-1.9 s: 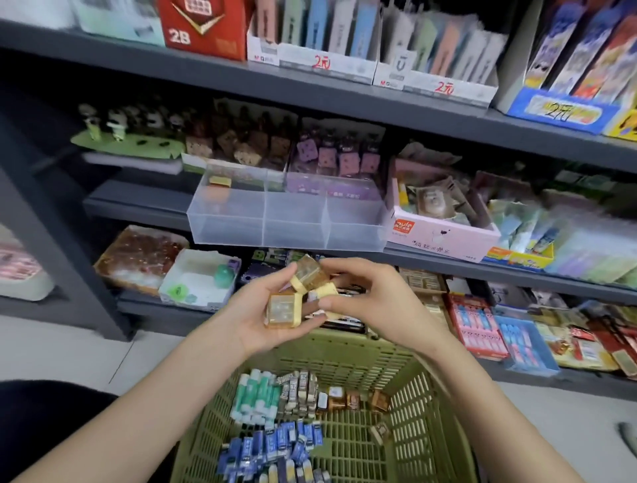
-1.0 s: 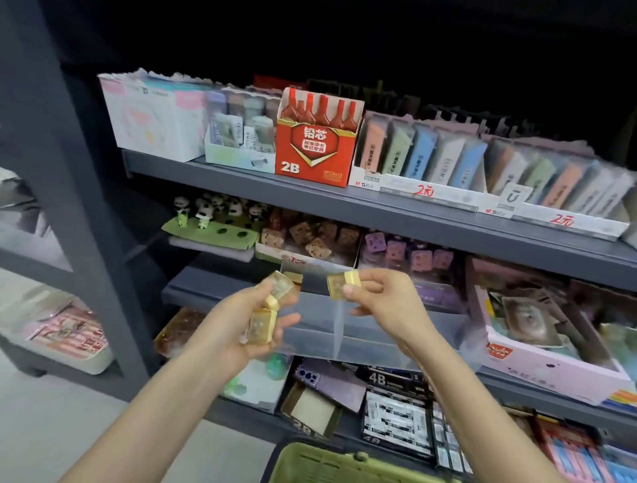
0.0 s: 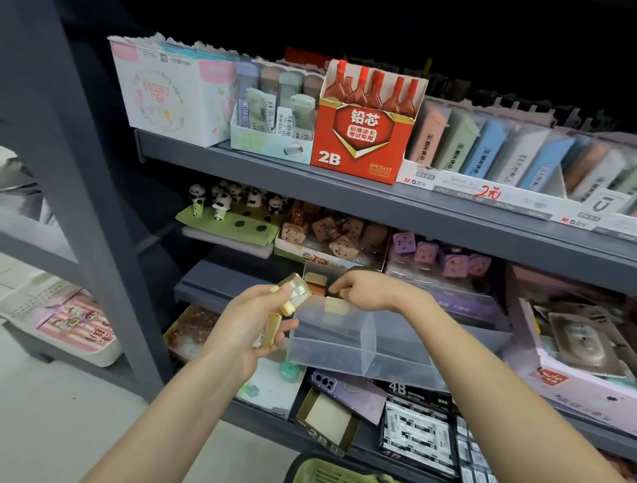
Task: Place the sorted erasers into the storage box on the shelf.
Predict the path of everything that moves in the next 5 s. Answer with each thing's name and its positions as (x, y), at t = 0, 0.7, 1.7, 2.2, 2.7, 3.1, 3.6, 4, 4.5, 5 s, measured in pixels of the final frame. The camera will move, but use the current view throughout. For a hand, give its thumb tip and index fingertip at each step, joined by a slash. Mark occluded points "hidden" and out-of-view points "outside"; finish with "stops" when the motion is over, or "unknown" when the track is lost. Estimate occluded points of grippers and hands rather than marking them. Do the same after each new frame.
yellow cased eraser: (295, 292) (328, 304) (336, 293) stops
yellow cased eraser: (269, 331) (293, 334) (292, 308) (292, 296) (332, 302) (374, 285) (348, 275) (338, 283) stops
left hand: (290, 285)/(289, 288) (328, 286)/(318, 306) (305, 302)/(303, 284) (288, 279)/(311, 276) (337, 302)/(329, 276) (304, 288)/(300, 270) (300, 299)/(305, 279) stops
right hand: (348, 288)/(328, 288) (310, 317)/(313, 288) (342, 285)/(330, 282) (350, 274)/(341, 274) (330, 311)/(336, 279) (367, 287)/(373, 274) (353, 273)/(347, 265) (347, 277)/(334, 270) (338, 273)/(334, 275) (339, 277)/(333, 276)

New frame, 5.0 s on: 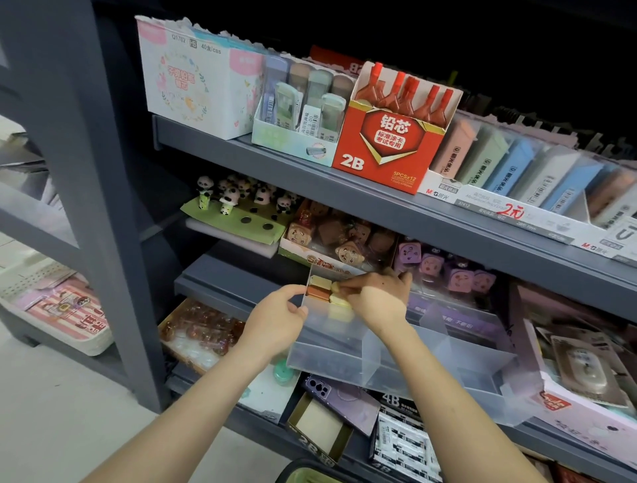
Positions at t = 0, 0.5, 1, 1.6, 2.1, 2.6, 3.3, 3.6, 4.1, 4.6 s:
brown cased eraser: hidden outside outside outside outside outside (404, 328) (386, 286) (368, 300) (365, 303)
yellow cased eraser with printed label: hidden hidden hidden hidden outside outside (316, 320) (315, 295) (318, 292) (348, 308)
yellow cased eraser with printed label: hidden outside hidden hidden outside outside (341, 379) (322, 333) (315, 323) (330, 340)
left hand: (305, 301)/(311, 283) (342, 363)/(345, 346) outside outside/(374, 476) outside outside (325, 289)/(330, 317) (319, 271)/(331, 303) (319, 281)/(331, 294) (352, 299)/(352, 305)
right hand: (344, 283)/(338, 281) (459, 418)/(454, 410) outside outside outside outside (412, 333)/(405, 305) (374, 288)/(384, 287) (357, 297)/(357, 308) (349, 294)/(340, 278)

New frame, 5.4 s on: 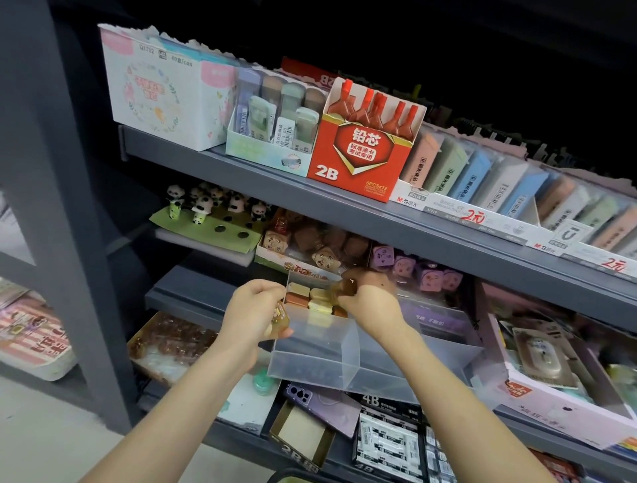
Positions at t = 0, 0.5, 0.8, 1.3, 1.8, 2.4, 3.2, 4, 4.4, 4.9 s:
yellow cased eraser with printed label: (343, 288) (316, 287) (298, 298) stops
yellow cased eraser with printed label: (278, 321) (263, 311) (272, 290) (292, 294) (325, 280) (299, 280) (302, 279) (325, 298) (322, 303) (324, 307)
left hand: (282, 288)/(288, 287) (271, 304)/(280, 287) (282, 297)/(274, 282) (306, 312)/(299, 274) (292, 303)/(276, 270) (290, 301)/(286, 275) (286, 301)/(287, 276) (286, 300)/(288, 275) (288, 300)/(285, 275) outside
right hand: (342, 290)/(338, 281) (321, 289)/(320, 274) (299, 290)/(305, 298) (305, 282)/(298, 288) (333, 288)/(328, 272) (305, 262)/(298, 264) (308, 279)/(306, 265) (339, 291)/(328, 289) (328, 290)/(323, 288) outside

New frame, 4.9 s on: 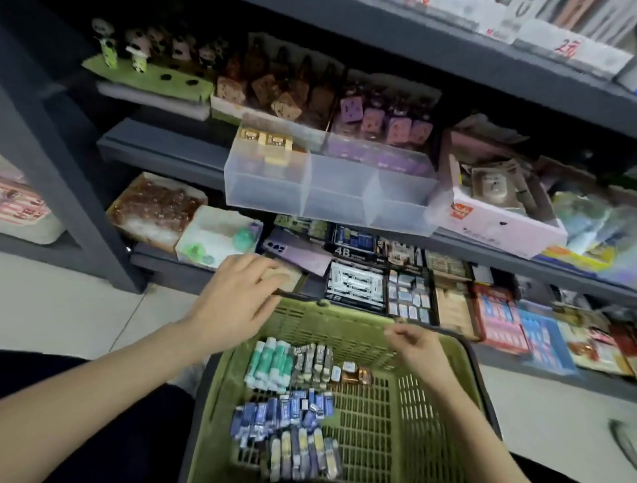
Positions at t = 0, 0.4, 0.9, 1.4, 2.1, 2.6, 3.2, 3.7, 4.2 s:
brown cased eraser: (335, 373) (335, 373) (335, 373) (335, 373) (335, 373) (334, 373) (369, 346) (376, 266) (354, 172)
brown cased eraser: (365, 376) (363, 379) (362, 389) (366, 406) (360, 405) (342, 381) (388, 355) (424, 282) (380, 149)
yellow cased eraser: hidden hidden hidden hidden hidden (292, 342) (309, 344) (336, 296) (275, 164)
brown eraser with orange cap: (349, 368) (349, 368) (360, 378) (377, 385) (333, 380) (290, 343) (306, 342) (328, 308) (300, 128)
brown eraser with orange cap: (349, 378) (349, 378) (351, 383) (366, 384) (327, 388) (288, 356) (297, 356) (311, 328) (256, 193)
left hand: (276, 297)/(276, 288) (271, 345)/(267, 324) (314, 345)/(315, 342) (332, 383)/(340, 377) (337, 367)/(332, 368) (291, 321)/(289, 335) (324, 330)/(318, 333) (372, 275)/(371, 279) (295, 130)/(304, 146)
right hand: (382, 333)/(379, 335) (345, 387)/(360, 357) (349, 389)/(359, 372) (361, 393)/(372, 377) (357, 410)/(366, 384) (328, 382)/(334, 357) (359, 356)/(356, 340) (364, 280)/(363, 243) (336, 146)/(347, 141)

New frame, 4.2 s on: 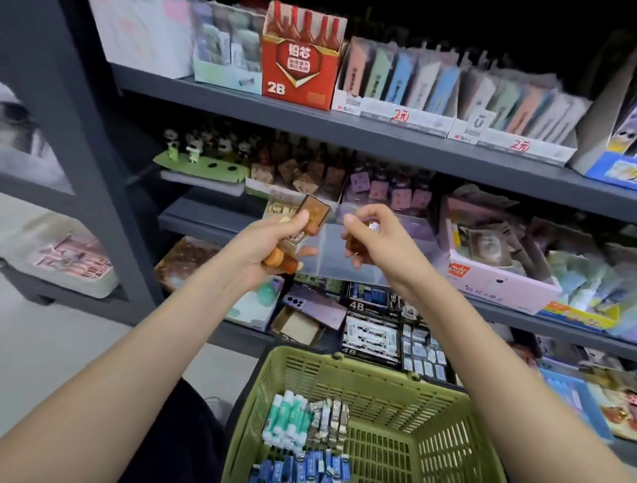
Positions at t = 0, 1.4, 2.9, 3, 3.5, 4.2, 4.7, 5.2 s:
brown cased eraser: (355, 242) (338, 207) (279, 195) (279, 195) (278, 191) (275, 185) stops
brown cased eraser: (372, 228) (359, 197) hidden hidden hidden (324, 191) (314, 193) (302, 194)
yellow cased eraser: (295, 237) (256, 196) (235, 192) (236, 192) (244, 191) (251, 200) stops
brown eraser with orange cap: (314, 213) (273, 180) (252, 178) (254, 180) (269, 187) hidden hidden hidden
brown eraser with orange cap: (281, 261) (253, 219) (233, 215) (235, 215) (244, 221) (247, 220) stops
left hand: (310, 212)/(317, 223) (272, 178)/(276, 189) (250, 177)/(254, 187) (252, 178)/(256, 188) (268, 187)/(266, 192) (257, 188)/(258, 191) (259, 193)/(261, 194) (265, 188)/(260, 193)
right hand: (341, 223)/(350, 219) (335, 205)/(347, 198) (286, 197)/(283, 190) (288, 201)/(286, 194) (293, 189)/(291, 182) (325, 192)/(325, 189) (314, 196)/(314, 185) (303, 199)/(295, 190)

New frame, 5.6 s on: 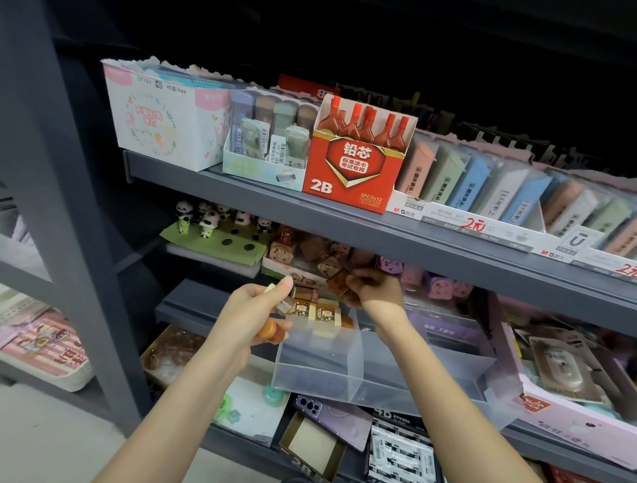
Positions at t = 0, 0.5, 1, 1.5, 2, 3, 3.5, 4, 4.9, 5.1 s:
brown cased eraser: (340, 283) (329, 295) stops
yellow cased eraser: (279, 299) (280, 304) (291, 301) (333, 316) (354, 305) (351, 311) stops
brown eraser with orange cap: hidden hidden hidden hidden (295, 313) (331, 319) (307, 294) (307, 286) stops
brown eraser with orange cap: (271, 332) (272, 333) (279, 333) (302, 343) (281, 305) (347, 322) (371, 288) (368, 301) (368, 300) (374, 297)
left hand: (291, 276)/(282, 296) (294, 283)/(287, 297) (304, 278)/(296, 293) (339, 289)/(333, 309) (300, 282)/(306, 291) (355, 321)/(349, 306) (319, 295)/(316, 276) (309, 278)/(312, 268) (298, 292)/(304, 278) (324, 292)/(331, 274)
right hand: (351, 278)/(350, 274) (337, 288)/(336, 284) (344, 284)/(342, 278) (344, 320)/(337, 299) (364, 301)/(361, 293) (346, 320)/(340, 311) (376, 282)/(377, 285) (372, 297)/(375, 296) (374, 298)/(375, 295) (380, 293)/(382, 293)

